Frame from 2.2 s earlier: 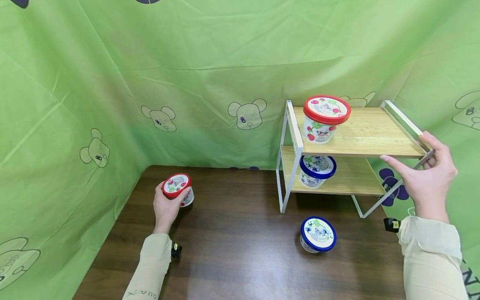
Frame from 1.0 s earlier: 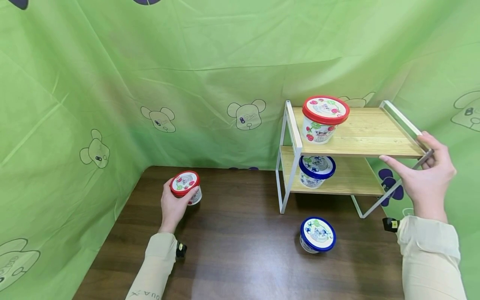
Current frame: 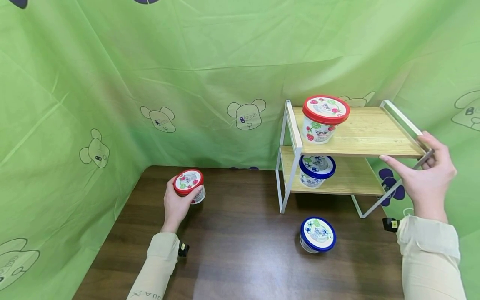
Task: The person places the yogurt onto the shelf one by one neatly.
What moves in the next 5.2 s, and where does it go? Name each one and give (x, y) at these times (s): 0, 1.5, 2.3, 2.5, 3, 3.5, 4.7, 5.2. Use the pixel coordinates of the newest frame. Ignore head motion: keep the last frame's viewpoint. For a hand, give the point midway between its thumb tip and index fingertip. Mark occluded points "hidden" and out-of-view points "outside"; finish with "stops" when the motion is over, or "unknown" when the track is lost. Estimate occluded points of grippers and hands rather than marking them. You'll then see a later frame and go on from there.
red-lidded strawberry yogurt cup: (190, 186) (200, 185) (200, 185) (200, 185) (205, 187) (211, 188) (219, 190) (227, 191)
left hand: (192, 182) (202, 181) (201, 180) (202, 180) (207, 182) (214, 184) (222, 184) (231, 185)

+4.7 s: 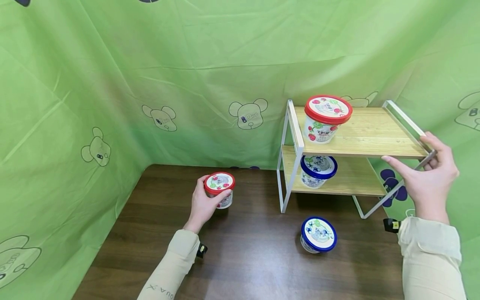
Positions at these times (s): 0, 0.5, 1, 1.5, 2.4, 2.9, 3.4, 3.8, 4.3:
red-lidded strawberry yogurt cup: (220, 189) (228, 190) (236, 191) (240, 191) (252, 192) (256, 194) (260, 195) (265, 197) (270, 201)
left hand: (223, 184) (232, 184) (240, 186) (244, 185) (257, 188) (261, 190) (265, 191) (271, 194) (277, 198)

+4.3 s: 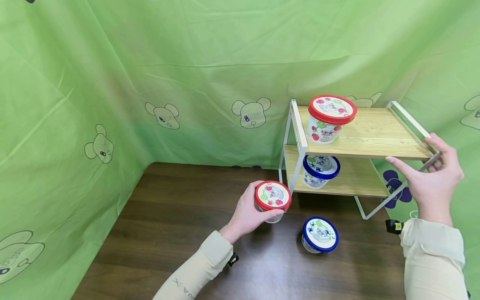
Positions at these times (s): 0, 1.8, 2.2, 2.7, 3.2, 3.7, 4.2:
red-lidded strawberry yogurt cup: (272, 200) (291, 207) (299, 207) (309, 205) (317, 201) (334, 192) (346, 184)
left hand: (279, 197) (297, 204) (306, 205) (316, 204) (324, 201) (340, 193) (351, 185)

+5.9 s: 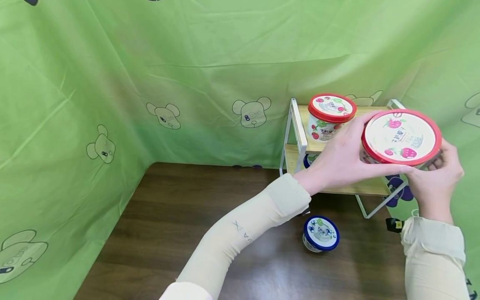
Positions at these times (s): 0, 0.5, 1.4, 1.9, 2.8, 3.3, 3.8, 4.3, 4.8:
red-lidded strawberry yogurt cup: (400, 140) (426, 120) (414, 121) (401, 122) (395, 123) stops
left hand: (402, 139) (422, 119) (413, 121) (402, 118) (388, 122) (391, 123) (400, 132) (398, 141) (366, 138)

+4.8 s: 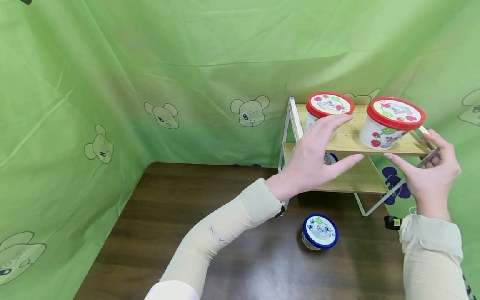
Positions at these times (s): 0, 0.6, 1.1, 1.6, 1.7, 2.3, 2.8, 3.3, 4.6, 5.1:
left hand: (364, 137) (320, 144) (307, 160) (306, 152) (307, 150) (307, 150) (307, 147) stops
right hand: (416, 145) (415, 144) (415, 144) (415, 144) (415, 144) (415, 145) (415, 145) (416, 145) (435, 154) (415, 163)

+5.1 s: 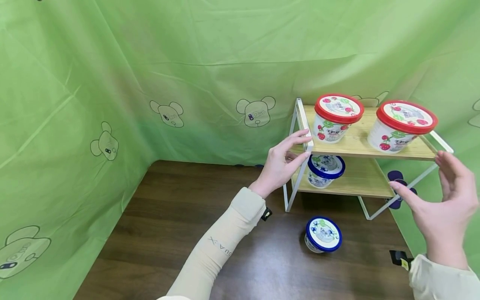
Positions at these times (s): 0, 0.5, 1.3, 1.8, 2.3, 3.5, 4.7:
blue-lidded blueberry yogurt cup: (323, 234) (323, 234) (323, 234) (323, 234) (323, 234) (322, 233) (331, 226)
right hand: (426, 167) (391, 182) (347, 211) (335, 223) (330, 226) (324, 234) (338, 227)

